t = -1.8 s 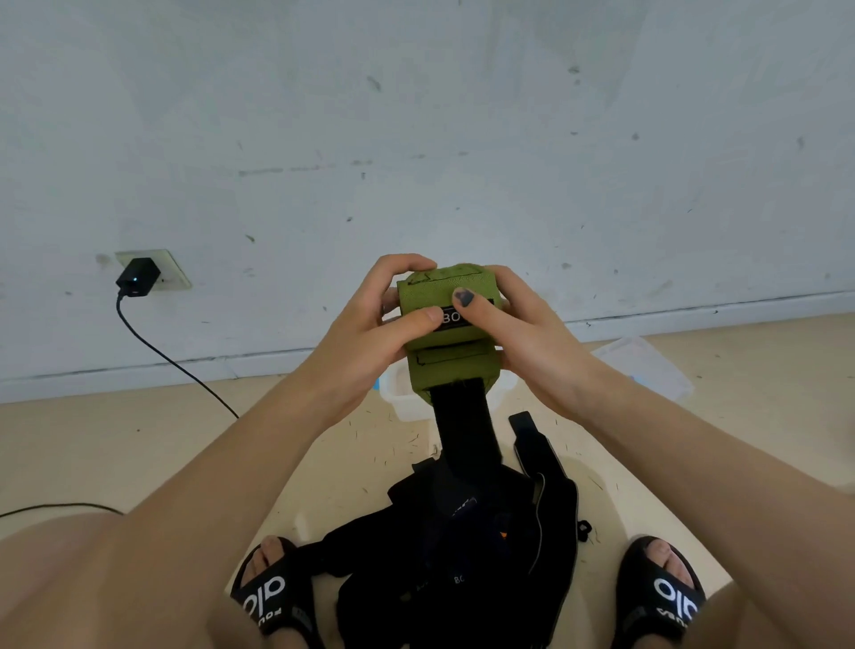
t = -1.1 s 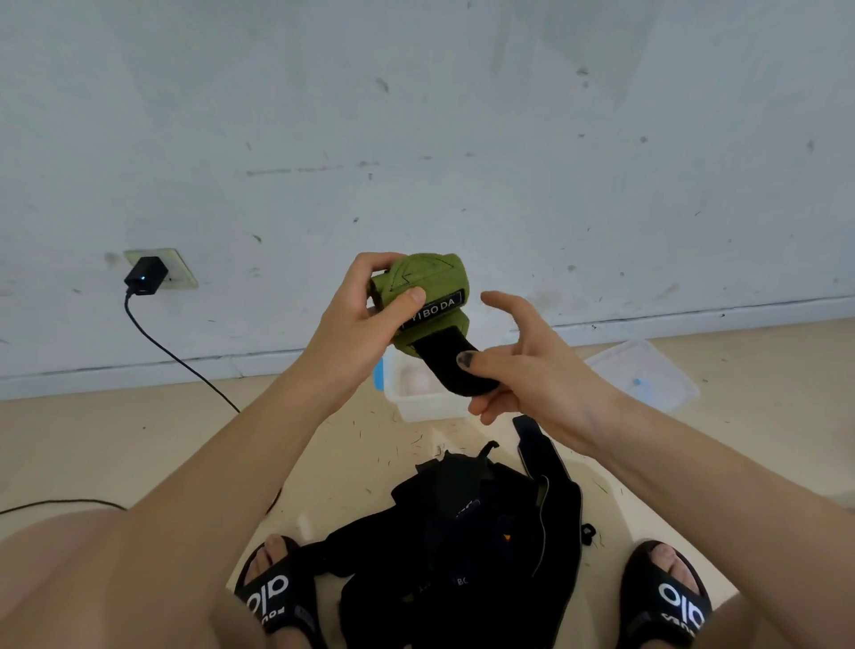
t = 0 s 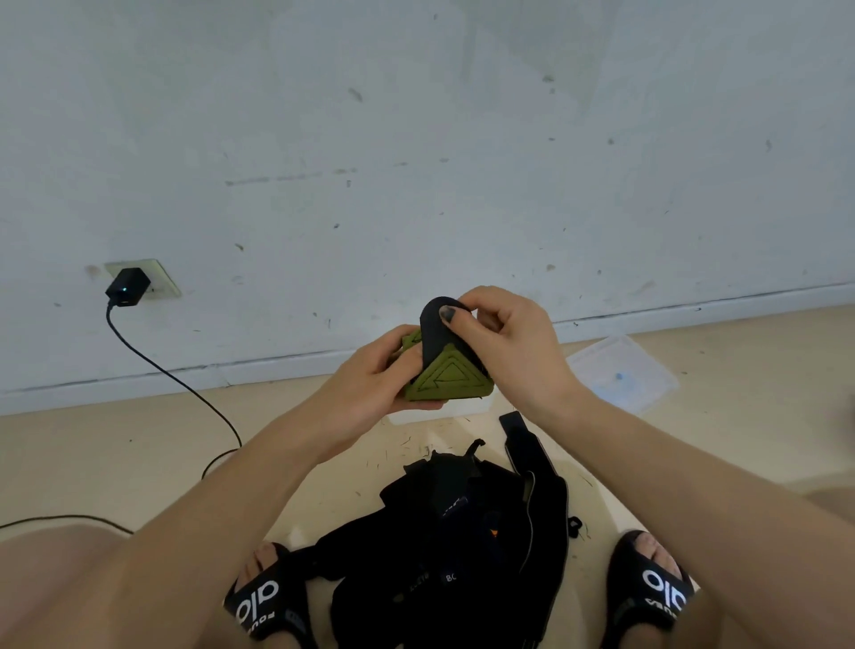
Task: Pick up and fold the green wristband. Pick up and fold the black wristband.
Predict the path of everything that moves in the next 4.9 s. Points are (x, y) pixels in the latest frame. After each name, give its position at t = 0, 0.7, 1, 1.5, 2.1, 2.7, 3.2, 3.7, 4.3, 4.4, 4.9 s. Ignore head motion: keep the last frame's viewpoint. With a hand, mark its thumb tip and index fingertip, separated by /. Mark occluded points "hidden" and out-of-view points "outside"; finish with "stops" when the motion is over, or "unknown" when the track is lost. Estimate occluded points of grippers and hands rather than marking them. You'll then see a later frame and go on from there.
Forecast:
green wristband with black strap: (446, 361) (478, 406) (538, 415) (596, 436) (599, 459) (609, 471) stops
black wrist wraps with yellow lettering: (450, 478) (450, 478) (450, 478) hidden hidden (437, 493) (433, 498) (389, 491) (410, 509) (432, 505) (487, 470)
left hand: (429, 339)/(449, 338) (488, 369)/(488, 379) (539, 382)/(542, 391) (526, 431)/(523, 424) (475, 457)/(477, 434) (438, 555)/(395, 500) (427, 533)/(404, 509) (378, 443)/(379, 462) (385, 422)/(400, 427) (394, 418)/(419, 431) (426, 538)/(434, 541)
right hand: (450, 306)/(455, 331) (505, 356)/(486, 347) (528, 447)/(532, 391) (590, 449)/(613, 434) (592, 465)/(621, 440) (481, 553)/(487, 536) (471, 554)/(486, 528) (491, 524)/(493, 514) (404, 474)/(398, 456) (431, 447)/(422, 437) (537, 405)/(524, 391)

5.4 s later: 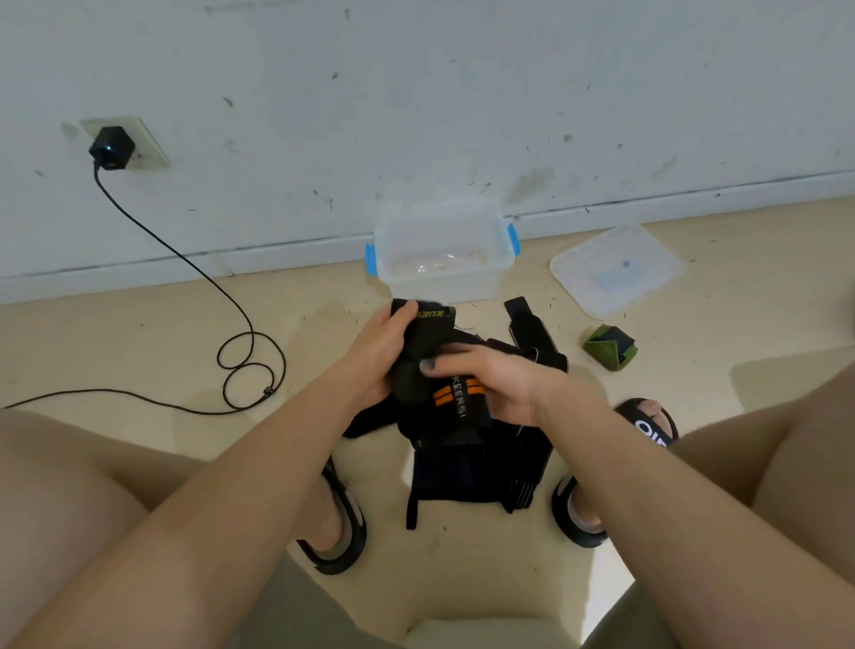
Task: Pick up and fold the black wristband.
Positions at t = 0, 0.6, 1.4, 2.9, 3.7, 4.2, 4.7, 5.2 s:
black wrist wraps with yellow lettering: (421, 343) (379, 317) (350, 240) (318, 320) (358, 253) (405, 195) (459, 203) (417, 167)
black strap with orange stripes: (458, 399) (445, 544) (445, 544) (445, 544) (445, 544) (445, 544) (445, 544) hidden
left hand: (414, 306)/(428, 313) (377, 283)/(382, 284) (341, 225)/(340, 221) (267, 300)/(272, 278) (376, 248)/(370, 246) (381, 200)/(367, 241) (451, 172)/(465, 182) (414, 82)/(427, 121)
right hand: (423, 374)/(410, 369) (504, 420)/(496, 398) (440, 371)/(448, 346) (386, 367)/(395, 354) (379, 192)/(375, 183) (445, 230)/(438, 240) (474, 215)/(476, 213) (435, 133)/(429, 149)

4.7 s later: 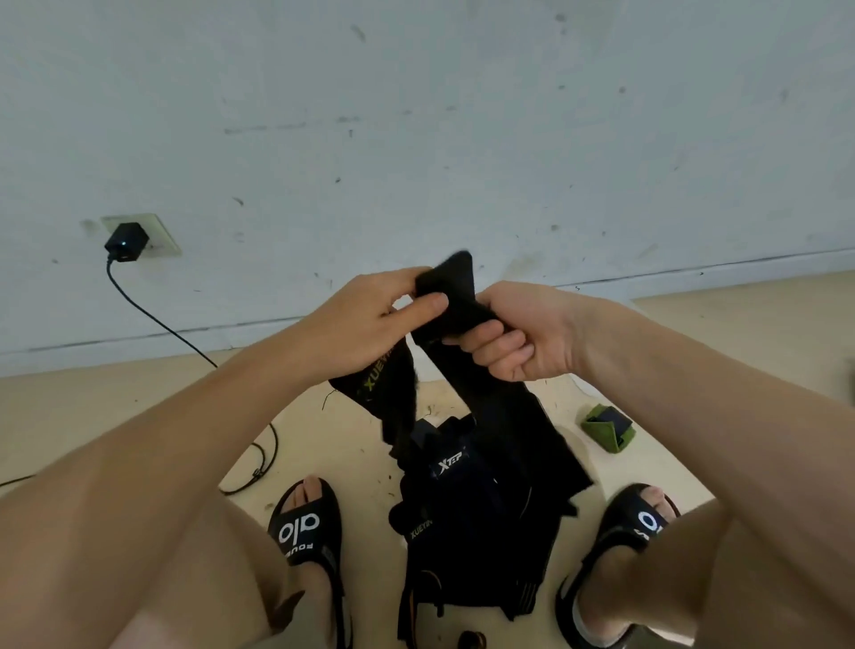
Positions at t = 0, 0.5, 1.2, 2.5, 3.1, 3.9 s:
black wrist wraps with yellow lettering: (448, 321) (408, 286) (408, 249) (465, 217) (456, 220) (455, 216)
left hand: (439, 296)/(453, 304) (406, 215)/(417, 246) (384, 155)/(400, 184) (431, 181)/(447, 179) (417, 178)/(439, 164) (439, 173)/(448, 154)
right hand: (462, 327)/(464, 333) (424, 258)/(420, 267) (442, 237)/(415, 225) (487, 193)/(467, 201) (468, 202)/(453, 221) (471, 200)/(458, 221)

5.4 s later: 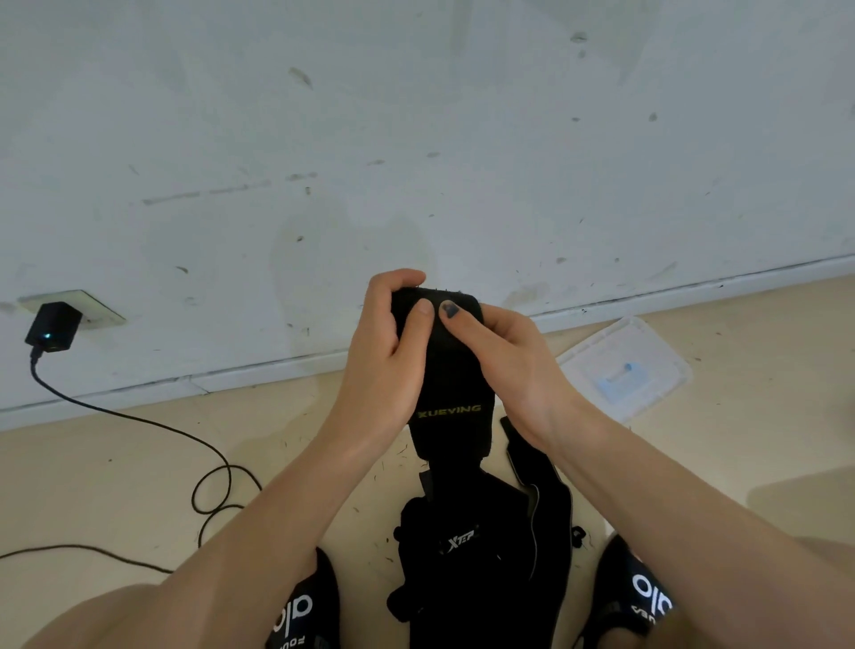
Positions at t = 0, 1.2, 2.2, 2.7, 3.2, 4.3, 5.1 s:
black wrist wraps with yellow lettering: (449, 375) (450, 379) (460, 386) (428, 387) (447, 408) (458, 367) (447, 362)
left hand: (419, 298)/(422, 272) (425, 307)/(441, 303) (456, 347)/(465, 327) (400, 306)/(422, 308) (419, 348)/(424, 344) (427, 326)/(436, 330) (434, 312)/(447, 311)
right hand: (448, 308)/(430, 332) (465, 317)/(442, 340) (482, 328)/(466, 330) (461, 339)/(432, 359) (455, 344)/(418, 380) (480, 356)/(483, 315) (470, 351)/(469, 330)

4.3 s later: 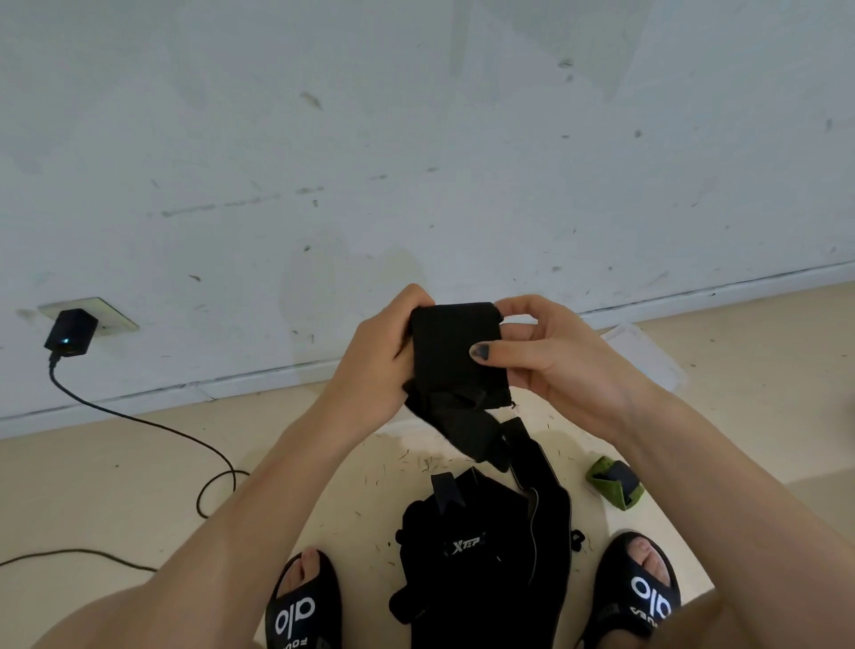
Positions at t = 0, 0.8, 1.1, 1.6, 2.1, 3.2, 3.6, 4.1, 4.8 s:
black wrist wraps with yellow lettering: (457, 364) (446, 359) (453, 359) (459, 362) (452, 366) (476, 346) (447, 345) (444, 343) (455, 332)
left hand: (428, 326)/(436, 330) (434, 312)/(447, 312) (440, 300)/(456, 297) (445, 314)/(450, 294) (439, 305)/(449, 294) (494, 348)/(481, 307) (447, 308)/(444, 279) (423, 298)/(431, 280) (450, 342)/(442, 276)
right hand: (477, 353)/(480, 316) (468, 349)/(467, 330) (468, 341)/(465, 320) (476, 315)/(472, 319) (476, 298)/(456, 302) (519, 273)/(489, 293) (472, 304)/(457, 306) (445, 360)/(445, 317) (461, 320)/(452, 296)

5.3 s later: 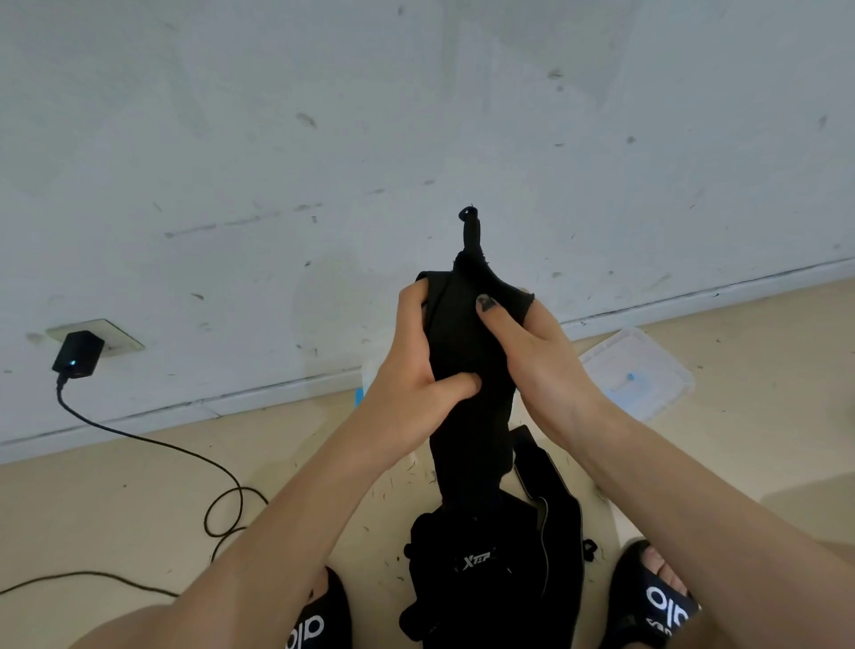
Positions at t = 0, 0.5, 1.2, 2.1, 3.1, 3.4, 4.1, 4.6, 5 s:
black wrist wraps with yellow lettering: (469, 355) (451, 340) (447, 358) (456, 356) (455, 353) (452, 359) (457, 361) (455, 358) (463, 362)
left hand: (470, 377)/(456, 287) (448, 312)/(446, 285) (431, 297)/(432, 269) (415, 316)/(450, 299) (438, 303)/(448, 282) (437, 304)/(446, 287) (429, 304)/(456, 287) (451, 321)/(456, 279) (452, 314)/(448, 297)
right hand: (483, 301)/(469, 300) (468, 302)/(443, 311) (458, 305)/(487, 341) (471, 321)/(460, 301) (483, 306)/(475, 296) (483, 306)/(477, 290) (477, 316)/(475, 281) (483, 315)/(481, 288) (483, 310)/(480, 291)

